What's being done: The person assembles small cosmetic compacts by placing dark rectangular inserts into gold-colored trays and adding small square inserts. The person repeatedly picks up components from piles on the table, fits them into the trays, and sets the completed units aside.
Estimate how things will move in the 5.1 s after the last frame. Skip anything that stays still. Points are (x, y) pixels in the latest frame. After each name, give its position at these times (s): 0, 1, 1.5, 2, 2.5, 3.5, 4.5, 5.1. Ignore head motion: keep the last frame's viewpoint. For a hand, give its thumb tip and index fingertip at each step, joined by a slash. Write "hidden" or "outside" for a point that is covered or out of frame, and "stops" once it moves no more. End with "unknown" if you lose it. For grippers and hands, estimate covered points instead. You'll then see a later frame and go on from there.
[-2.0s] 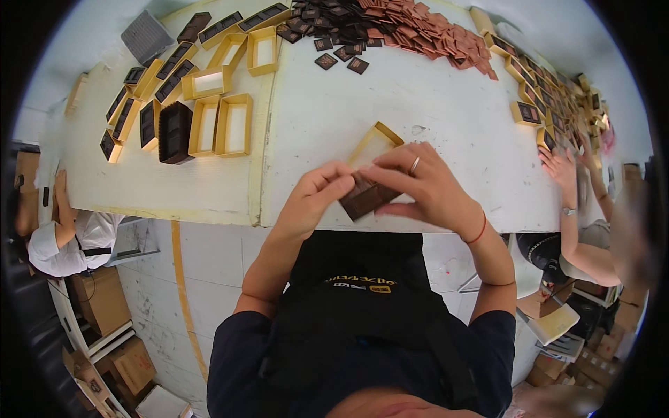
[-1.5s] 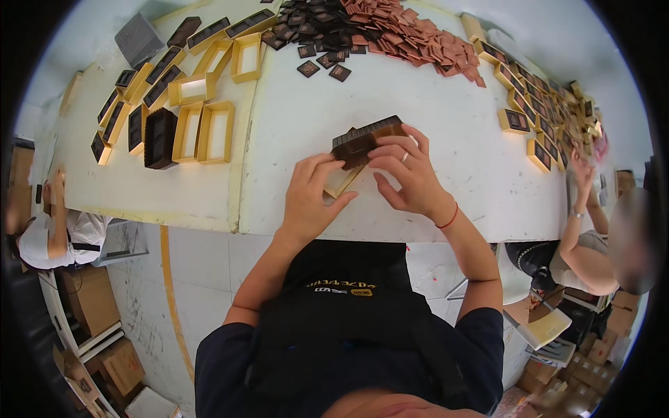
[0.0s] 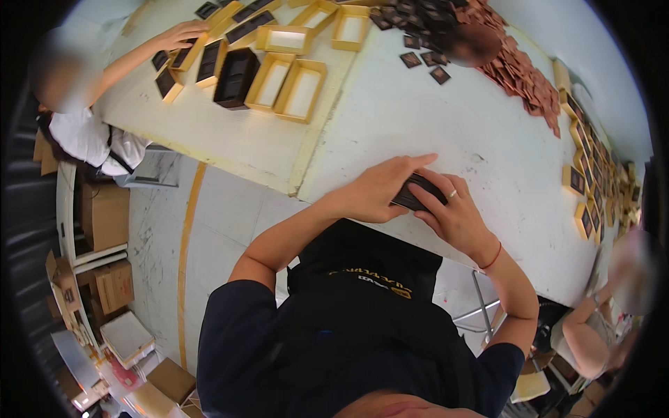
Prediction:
dark rectangular insert: (418, 193) (422, 195) (425, 199) (418, 198) (419, 199) (423, 206) stops
stack of dark inserts: (236, 78) (236, 78) (236, 78) (236, 78) (236, 78) (229, 77) (535, 197) (537, 207)
gold rectangular tray: (301, 90) (301, 90) (301, 90) (301, 90) (301, 90) (301, 90) (309, 84) (421, 137)
left hand: (407, 211)/(432, 157) (414, 211)/(433, 160) (406, 215)/(427, 180) (404, 215)/(426, 181) (404, 217)/(426, 184) (213, 90)/(213, 92) (321, 103)/(306, 90) (408, 155)/(426, 108)
right hand: (420, 217)/(414, 190) (422, 215)/(420, 193) (437, 222)/(444, 206) (441, 222)/(443, 200) (443, 227)/(449, 219) (479, 343)/(486, 341) (536, 216)/(538, 215) (483, 139)/(478, 136)

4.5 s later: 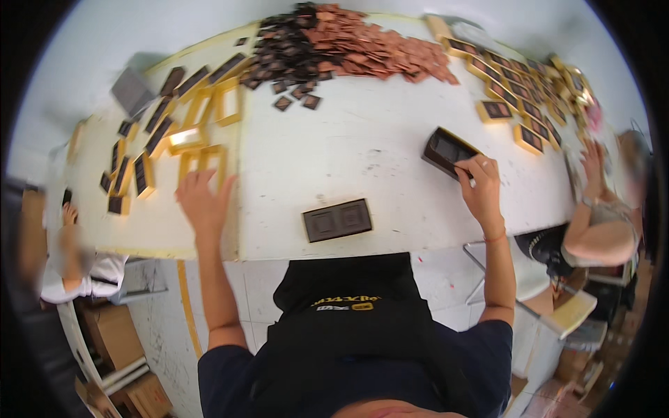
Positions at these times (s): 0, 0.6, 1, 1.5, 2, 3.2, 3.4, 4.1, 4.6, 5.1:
stack of dark inserts: (450, 153) (459, 160) (459, 160) (459, 160) (459, 160) (459, 160) (459, 160) (459, 160) (460, 162) (445, 165)
gold rectangular tray: (213, 167) (313, 165) (328, 169) (329, 175) (328, 174) (330, 180) (330, 180) (332, 181) (357, 189) (357, 189)
dark rectangular insert: hidden (352, 152) (326, 165) (325, 171) (325, 170) (328, 176) (329, 178) (331, 178) (356, 187) (356, 187)
gold rectangular tray: (189, 165) (189, 165) (189, 165) (189, 165) (189, 165) (189, 165) (189, 165) (189, 165) (236, 172) (290, 158)
left hand: (228, 178)/(213, 173) (313, 185)/(303, 140) (323, 187)/(314, 142) (330, 188)/(319, 152) (328, 188)/(324, 155) (325, 220)/(319, 181) (323, 219)/(316, 181) (306, 208)/(304, 185) (236, 198)/(216, 171) (277, 182)/(273, 146)
right hand: (461, 169)/(461, 167) (358, 137)/(355, 137) (329, 140)/(323, 138) (321, 130)/(316, 138) (359, 170)/(352, 166) (356, 207)/(341, 172) (371, 193)/(350, 177) (365, 195)/(360, 185) (466, 183)/(467, 175) (477, 180)/(480, 176)

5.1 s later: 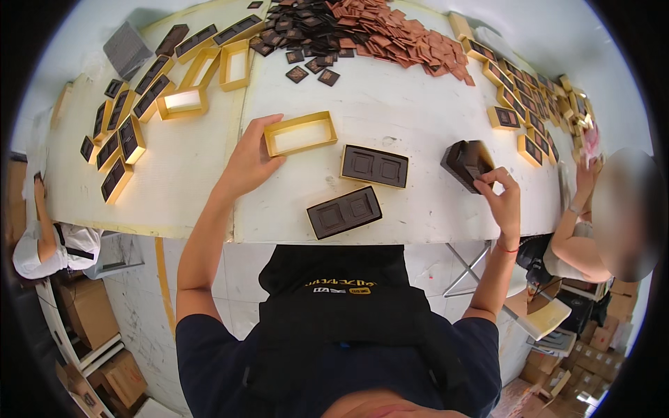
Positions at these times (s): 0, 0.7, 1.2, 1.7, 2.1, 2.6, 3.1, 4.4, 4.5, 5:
gold rectangular tray: (300, 134) (308, 139) (313, 149) (318, 146) (314, 149) (313, 152) (314, 153) (312, 156) stops
dark rectangular insert: (477, 162) (344, 130) (314, 145) (319, 142) (314, 147) (312, 148) (313, 149) (311, 153) stops
left hand: (282, 157)/(282, 119) (294, 164)/(293, 118) (299, 164)/(304, 119) (298, 169)/(313, 126) (301, 171)/(306, 123) (299, 171)/(307, 125) (298, 174)/(312, 134) (296, 175)/(311, 137) (296, 176)/(310, 138) (295, 177)/(305, 141)
right hand: (483, 182)/(487, 179) (336, 111)/(331, 119) (301, 109)/(301, 111) (349, 152)/(331, 133) (344, 160)/(318, 143) (341, 165)/(318, 151) (341, 167)/(321, 150) (350, 169)/(333, 153) (350, 170)/(333, 154) (347, 173)/(328, 151)

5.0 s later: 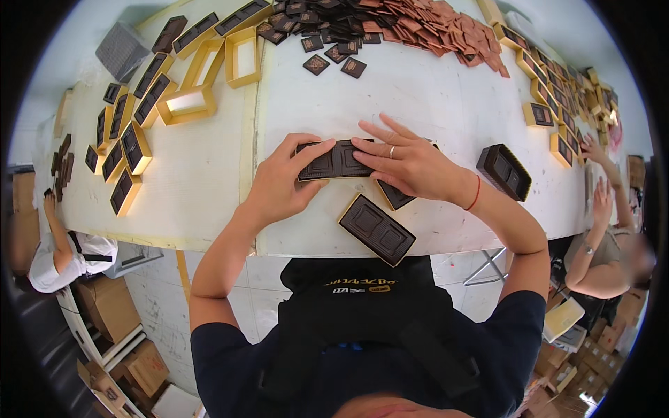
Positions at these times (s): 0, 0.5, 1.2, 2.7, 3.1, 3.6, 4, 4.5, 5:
gold rectangular tray: (334, 162) (329, 178) (321, 191) stops
dark rectangular insert: (334, 159) (329, 176) (321, 191) stops
gold rectangular tray: (186, 104) (186, 104) (218, 106) (326, 132) (329, 128) (329, 131) (330, 132) (326, 143) (326, 143)
dark rectangular insert: hidden hidden (547, 168) (325, 125) (330, 123) (329, 126) (330, 128) (325, 140) (325, 140)
gold rectangular tray: (243, 57) (243, 57) (243, 57) (243, 57) (243, 57) (243, 57) (243, 57) (243, 57) (266, 78)
left hand: (321, 184)/(332, 144) (315, 201)/(329, 179) (196, 113)/(195, 109) (323, 146)/(325, 101) (319, 148)/(328, 103) (317, 148)/(323, 110) (317, 150)/(324, 110) (279, 112)/(280, 95) (257, 100)/(236, 84)
right hand: (378, 179)/(357, 155) (506, 184)/(510, 166) (557, 186)/(554, 180) (332, 88)/(329, 87) (360, 110)/(357, 104) (356, 114)/(353, 105) (349, 114)/(351, 111) (415, 136)/(410, 119) (504, 202)/(509, 201)

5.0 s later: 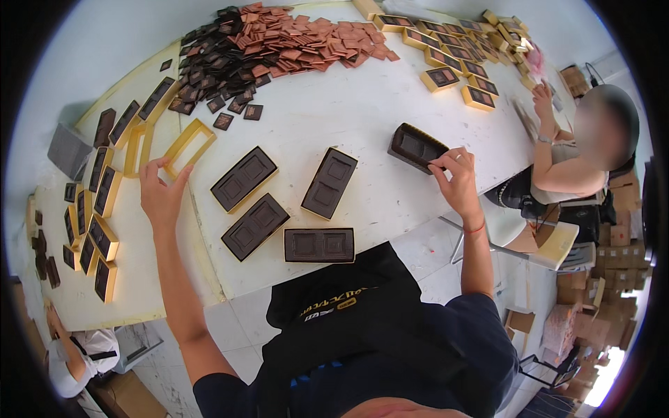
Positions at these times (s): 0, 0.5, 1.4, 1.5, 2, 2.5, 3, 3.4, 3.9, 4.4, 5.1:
gold rectangular tray: (188, 148) (198, 147) (219, 153) (220, 152) (213, 154) (207, 160) (208, 167) (212, 187) stops
dark rectangular insert: hidden (365, 79) (209, 152) (211, 151) (209, 151) (205, 157) (206, 164) (209, 185) stops
gold rectangular tray: (138, 149) (138, 149) (138, 149) (138, 149) (138, 149) (138, 149) (138, 149) (138, 149) (168, 158) (183, 161) (190, 162)
dark rectangular insert: hidden hidden hidden hidden hidden hidden hidden hidden hidden (409, 101) (205, 135)
left hand: (186, 170)/(166, 161) (199, 174)/(172, 146) (221, 173)/(202, 139) (223, 170)/(203, 138) (215, 165)/(198, 140) (213, 172)/(197, 149) (215, 176)/(199, 149) (168, 174)/(148, 155) (175, 173)/(153, 163) (189, 179)/(160, 154) (201, 178)/(173, 147)
right hand: (432, 168)/(436, 165) (410, 75)/(398, 71) (189, 115)/(200, 131) (196, 111)/(203, 131) (191, 109)/(190, 124) (216, 148)/(218, 136) (228, 174)/(208, 138) (302, 150)/(279, 112) (425, 165)/(430, 161) (423, 121)/(429, 117) (195, 119)/(198, 124)

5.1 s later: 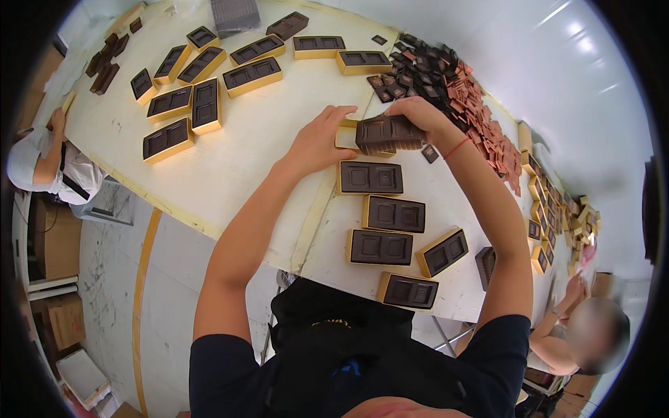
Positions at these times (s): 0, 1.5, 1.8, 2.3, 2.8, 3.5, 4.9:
stack of dark inserts: (486, 266) (486, 266) (486, 266) (486, 266) (492, 208) (303, 53) (303, 53)
gold rectangular tray: (369, 178) (369, 178) (369, 178) (369, 178) (382, 180) (392, 174) (412, 185)
dark rectangular insert: (371, 177) (371, 177) (371, 177) (371, 177) (385, 177) (394, 171) (413, 182)
gold rectangular tray: (361, 139) (366, 142) (358, 143) (351, 126) (354, 132) stops
dark rectangular insert: (390, 134) (368, 136) (362, 138) (350, 121) (355, 126) stops
small dark square insert: (430, 154) (430, 154) (430, 154) (430, 154) (430, 154) (446, 167) hidden
left hand: (351, 157)/(354, 111) (358, 152)/(366, 119) (353, 148)/(361, 122) (345, 129)/(334, 111) (378, 191)/(383, 169) (364, 186)/(380, 160) (401, 206)/(409, 189)
right hand: (389, 112)/(386, 117) (383, 136)/(390, 126) (376, 138)/(378, 129) (481, 260)/(498, 221) (481, 225)/(503, 196) (448, 178)/(444, 164) (472, 146)/(470, 137)

